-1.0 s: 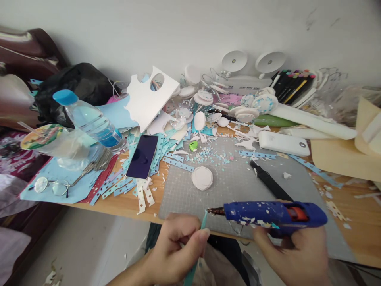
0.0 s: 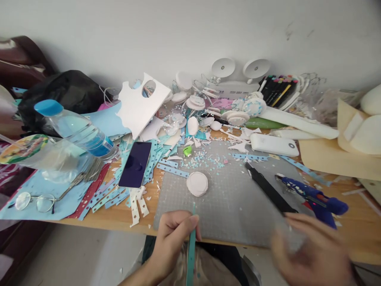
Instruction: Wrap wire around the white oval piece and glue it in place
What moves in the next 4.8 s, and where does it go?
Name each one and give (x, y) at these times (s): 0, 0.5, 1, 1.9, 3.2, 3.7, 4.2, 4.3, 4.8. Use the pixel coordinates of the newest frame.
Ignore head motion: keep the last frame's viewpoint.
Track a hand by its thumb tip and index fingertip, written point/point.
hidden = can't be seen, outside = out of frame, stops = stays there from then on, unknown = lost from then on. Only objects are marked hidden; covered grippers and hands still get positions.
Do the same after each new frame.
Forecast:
teal tweezers: (192, 248) (213, 240) (255, 164) (234, 177) (233, 177) (229, 188) (243, 161) (247, 161) (238, 165)
white oval piece with wire: (197, 184) (197, 184) (197, 184) (197, 185) (194, 176) (193, 175) (194, 177) (194, 178) (201, 190)
left hand: (196, 215)/(200, 245) (211, 205)/(199, 230) (207, 204)/(212, 168) (204, 202)/(200, 165) (204, 191)/(196, 159) (202, 188)/(195, 160) (199, 192)/(192, 157) (199, 193)/(193, 158) (203, 216)/(208, 175)
right hand: (257, 224)/(261, 222) (218, 224)/(211, 230) (238, 165)/(240, 166) (223, 180)/(226, 180) (220, 180)/(222, 176) (214, 185)/(215, 186) (233, 161)/(235, 160) (234, 159)/(236, 158) (229, 164)/(228, 166)

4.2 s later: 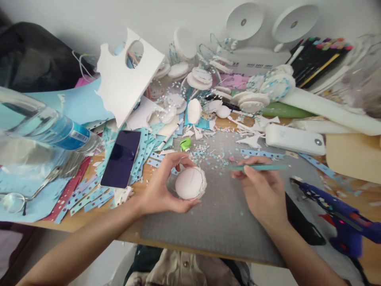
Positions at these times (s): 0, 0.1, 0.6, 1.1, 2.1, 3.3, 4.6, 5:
blue hot glue gun: (341, 213) (341, 213) (341, 213) (341, 213) (341, 213) (341, 213) (355, 226) (288, 209)
teal tweezers: (259, 168) (265, 167) (248, 168) (244, 193) (243, 188) (191, 226) (174, 216) (173, 223)
white oval piece with wire: (190, 183) (191, 184) (199, 197) (195, 198) stops
left hand: (195, 203)/(189, 159) (195, 204)/(191, 160) (199, 231)/(209, 180) (201, 193)/(204, 183) (199, 188)/(203, 188) (192, 189)/(195, 199) (195, 197)/(184, 211) (197, 205)/(184, 220)
right hand: (244, 167)/(247, 165) (245, 162)/(248, 161) (236, 166)/(235, 168) (230, 190)/(234, 192) (227, 187)/(231, 189) (186, 213)/(177, 215) (291, 215)/(310, 231) (265, 207)/(277, 217)

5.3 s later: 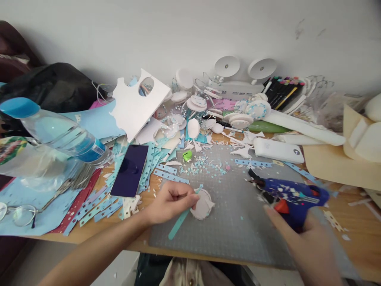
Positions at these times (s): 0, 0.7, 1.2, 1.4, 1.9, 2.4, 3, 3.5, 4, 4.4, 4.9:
blue hot glue gun: (293, 197) (232, 182) (268, 180) (300, 191) (266, 212) (263, 210) (259, 211) (324, 200) (319, 200) stops
teal tweezers: (183, 216) (187, 233) (187, 232) (177, 214) (185, 221) (184, 223) (184, 222) (185, 218) (186, 214) (198, 220) (253, 172)
small white foam scrap: (211, 204) (214, 205) (236, 190) hidden hidden hidden hidden (264, 199) stops
left hand: (202, 196)/(191, 213) (209, 225)/(189, 238) (209, 225)/(190, 236) (194, 195)/(184, 214) (203, 203)/(182, 216) (202, 207)/(183, 217) (202, 207)/(182, 218) (200, 198)/(195, 216) (194, 189)/(195, 204) (196, 183)/(186, 204) (203, 221)/(207, 185)
right hand: (265, 205)/(273, 209) (214, 202)/(220, 200) (242, 192)/(248, 192) (264, 196)/(278, 202) (246, 217)/(249, 233) (245, 216)/(252, 237) (248, 212)/(252, 212) (308, 201)/(319, 203) (263, 219)/(266, 217) (204, 210)/(193, 206) (242, 171)/(246, 174)

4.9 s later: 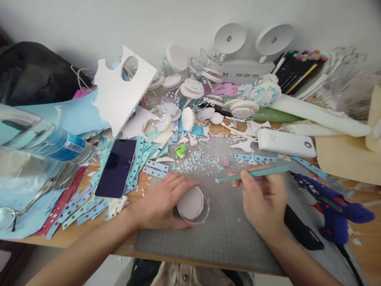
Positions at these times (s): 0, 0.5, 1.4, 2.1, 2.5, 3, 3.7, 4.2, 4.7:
teal tweezers: (255, 174) (241, 188) (244, 222) (238, 206) (236, 199) (251, 174) (231, 176) (240, 175) (239, 176)
white oval piece with wire: (191, 203) (189, 198) (188, 196) (182, 188) (183, 188) (190, 194) (194, 207) (191, 208) (191, 208)
left hand: (194, 227)/(201, 186) (195, 224)/(192, 173) (197, 220)/(191, 174) (193, 203)/(183, 168) (193, 203)/(183, 167) (193, 213)/(192, 169) (199, 236)/(201, 188) (140, 164)/(137, 153) (129, 161)/(110, 151)
right hand: (242, 173)/(246, 176) (228, 189)/(230, 192) (223, 208)/(218, 213) (219, 201)/(226, 200) (220, 194)/(225, 194) (233, 168)/(238, 175) (217, 171)/(219, 176) (225, 168)/(230, 172) (223, 170)/(227, 175)

